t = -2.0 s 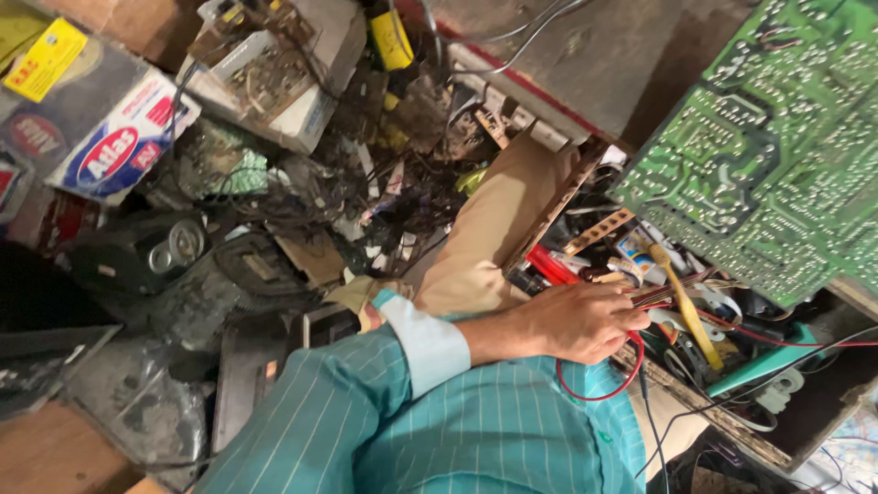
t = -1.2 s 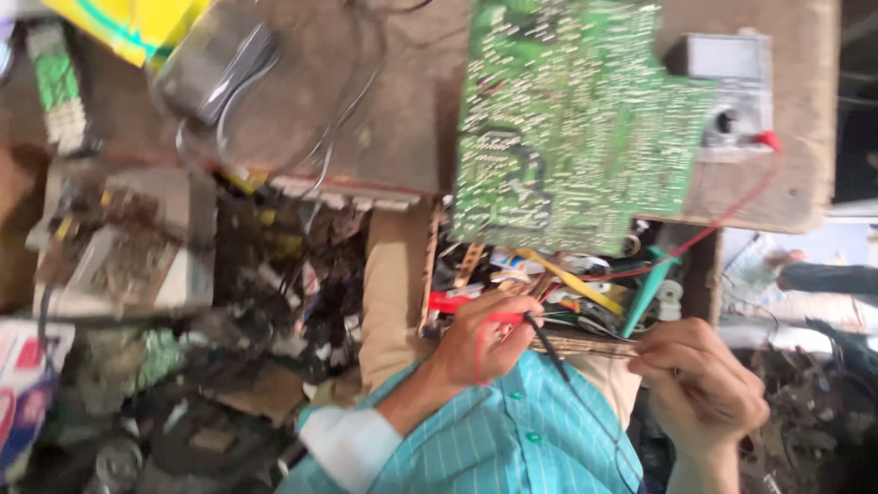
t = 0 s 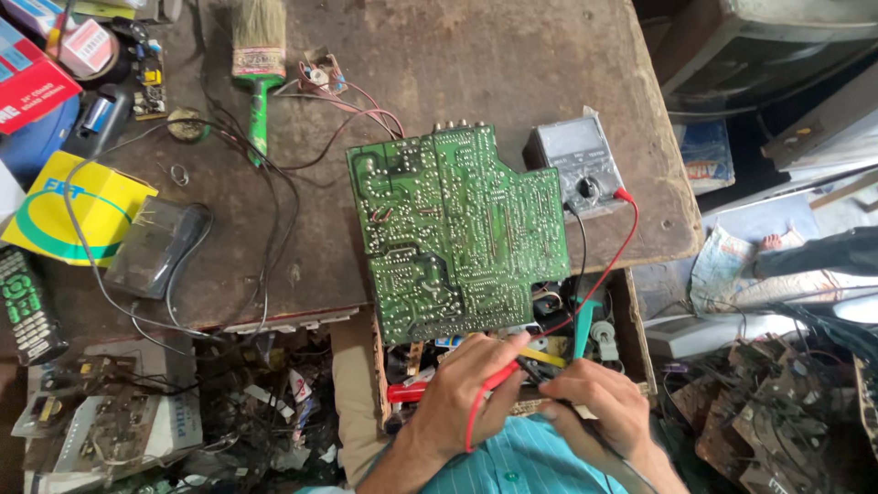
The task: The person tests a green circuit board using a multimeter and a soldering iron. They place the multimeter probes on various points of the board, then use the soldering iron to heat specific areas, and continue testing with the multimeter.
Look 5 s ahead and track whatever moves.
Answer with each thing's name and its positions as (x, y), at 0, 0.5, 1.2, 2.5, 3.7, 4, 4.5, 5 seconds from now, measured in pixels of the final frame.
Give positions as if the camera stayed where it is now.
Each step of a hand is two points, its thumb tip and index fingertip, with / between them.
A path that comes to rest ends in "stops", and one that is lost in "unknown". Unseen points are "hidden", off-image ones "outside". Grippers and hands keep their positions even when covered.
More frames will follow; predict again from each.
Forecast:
green circuit board: (456, 231) (457, 231) (452, 244) (454, 245) (444, 246) stops
red multimeter probe: (502, 375) (464, 274) (442, 246) (412, 238) (385, 255) stops
black multimeter probe: (546, 383) (598, 277) (570, 293) (521, 183) (523, 194) (528, 196) (529, 191) (534, 191)
left hand: (520, 374)/(522, 335) (494, 265)/(485, 247) (465, 230)/(453, 218) (436, 226)/(423, 216) (409, 238)/(396, 230) stops
right hand: (540, 411)/(556, 385) (558, 315)/(582, 294) (536, 325)/(552, 300) (512, 180)/(518, 167) (515, 184)/(514, 179) stops

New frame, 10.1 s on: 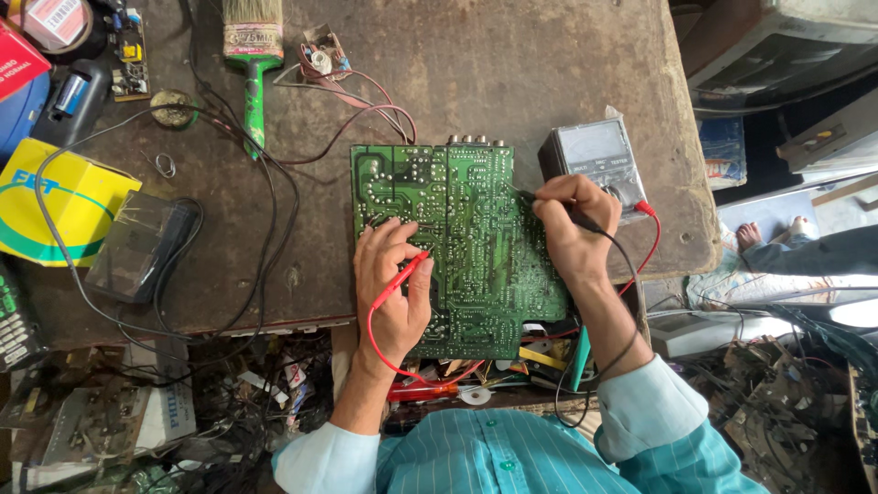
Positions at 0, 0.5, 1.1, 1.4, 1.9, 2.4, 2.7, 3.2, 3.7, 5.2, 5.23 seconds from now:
green circuit board: (454, 252) (454, 252) (454, 252) (455, 252) (454, 253) (456, 254) (455, 256) (450, 257) (459, 268) (466, 274) (466, 274)
red multimeter probe: (402, 274) (401, 276) (402, 277) (403, 277) (402, 276) (403, 276) (402, 277) (363, 325) (386, 365) (457, 217) (457, 217)
black multimeter probe: (561, 211) (558, 195) (560, 200) (562, 203) (561, 199) (563, 202) (567, 204) (588, 332) (602, 325) (549, 270) (549, 270)
left hand: (428, 258)/(416, 251) (427, 258)/(415, 251) (428, 258)/(416, 252) (428, 258)/(416, 252) (428, 259)/(416, 253) (427, 258)/(416, 253) (428, 258)/(415, 251) (390, 311)/(384, 305) (418, 347)/(409, 347) (491, 215)/(480, 205) (492, 216)/(482, 206)
right hand: (542, 195)/(541, 191) (543, 190)/(546, 187) (547, 191)/(548, 190) (548, 192)/(548, 190) (544, 190)/(545, 188) (546, 190)/(546, 189) (551, 191)/(551, 187) (588, 330)/(589, 313) (597, 323)/(595, 305) (529, 255)/(540, 253) (530, 256)/(542, 255)

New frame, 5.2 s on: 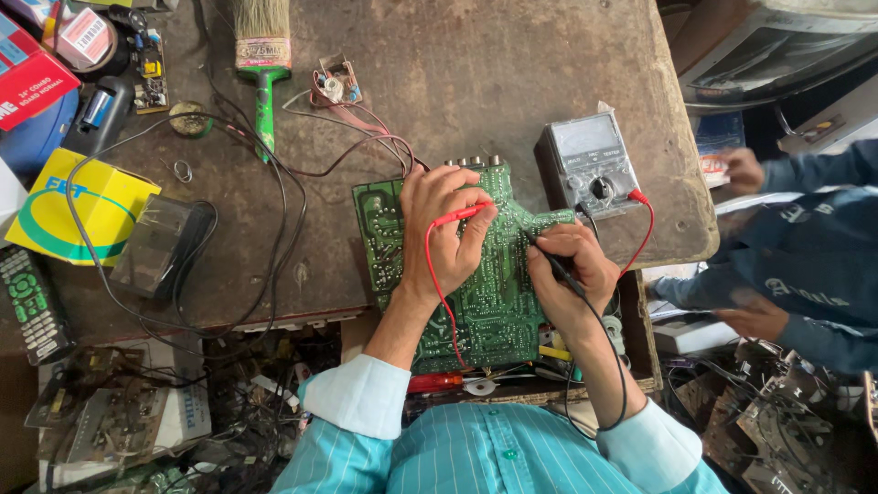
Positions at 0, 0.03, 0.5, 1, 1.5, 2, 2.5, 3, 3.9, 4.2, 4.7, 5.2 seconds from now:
black multimeter probe: (554, 262) (554, 262) (552, 261) (547, 257) (543, 252) (542, 252) (537, 249) (532, 253) (535, 250) (544, 243) (545, 227) (543, 234)
right hand: (534, 248)/(545, 245) (535, 249)/(546, 247) (537, 251)/(545, 246) (532, 249)/(537, 237) (533, 249)/(536, 231) (529, 245)/(534, 229) (525, 246)/(528, 233) (522, 250)/(524, 237) (522, 251)/(525, 235) (535, 244)/(539, 225) (531, 220)/(537, 211) (525, 221)/(534, 220)

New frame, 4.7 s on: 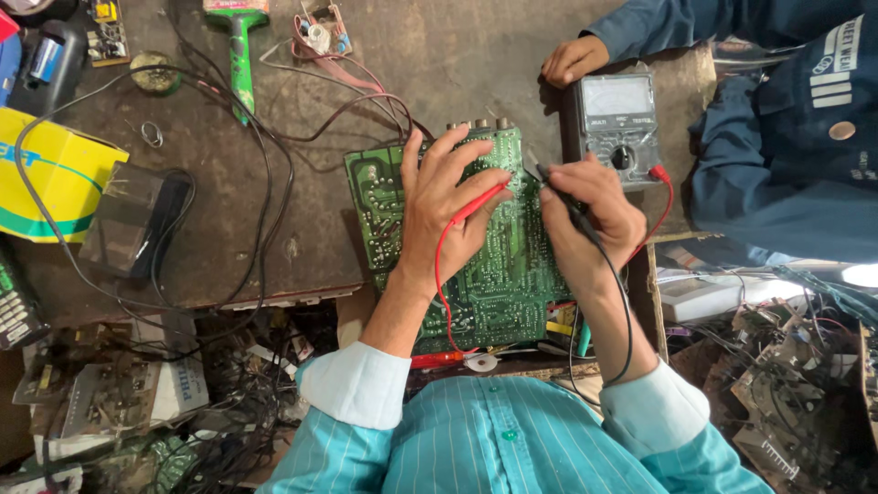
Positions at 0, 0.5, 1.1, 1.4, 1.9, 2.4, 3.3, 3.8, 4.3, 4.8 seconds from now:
right hand: (551, 192)/(560, 183) (544, 193)/(555, 193) (538, 195)/(548, 192) (541, 195)/(550, 191) (535, 199)/(544, 193) (544, 201)/(555, 198) (546, 203)/(554, 202) (544, 201)/(554, 201) (540, 202)/(549, 201) (537, 201)/(545, 201)

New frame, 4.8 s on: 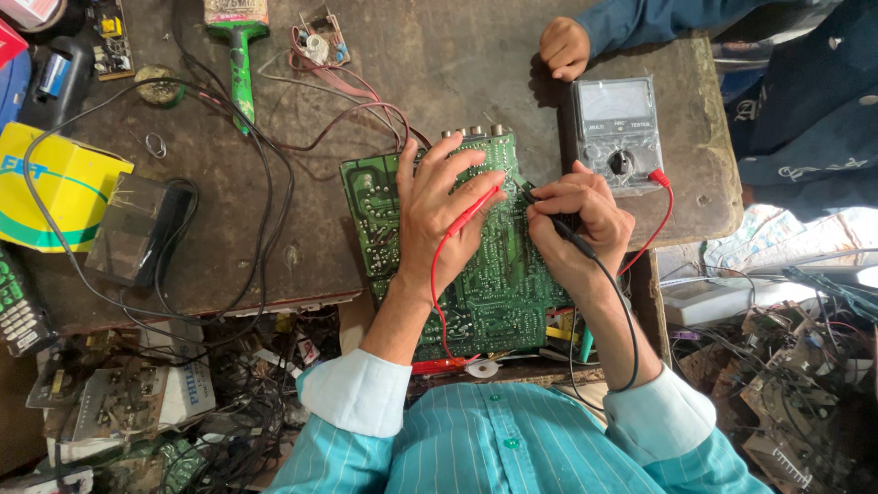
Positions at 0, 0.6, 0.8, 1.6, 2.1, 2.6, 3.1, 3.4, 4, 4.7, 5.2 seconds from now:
red multimeter probe: (472, 209) (472, 209) (472, 209) (468, 211) (472, 211) (471, 212) (471, 212) (469, 212) (451, 203) stops
left hand: (506, 198)/(500, 175) (505, 196)/(499, 175) (506, 196)/(499, 175) (506, 201)/(497, 184) (506, 201)/(499, 184) (504, 202)/(498, 185) (503, 203)/(498, 183) (503, 202)/(498, 185) (488, 185)/(475, 171) stops

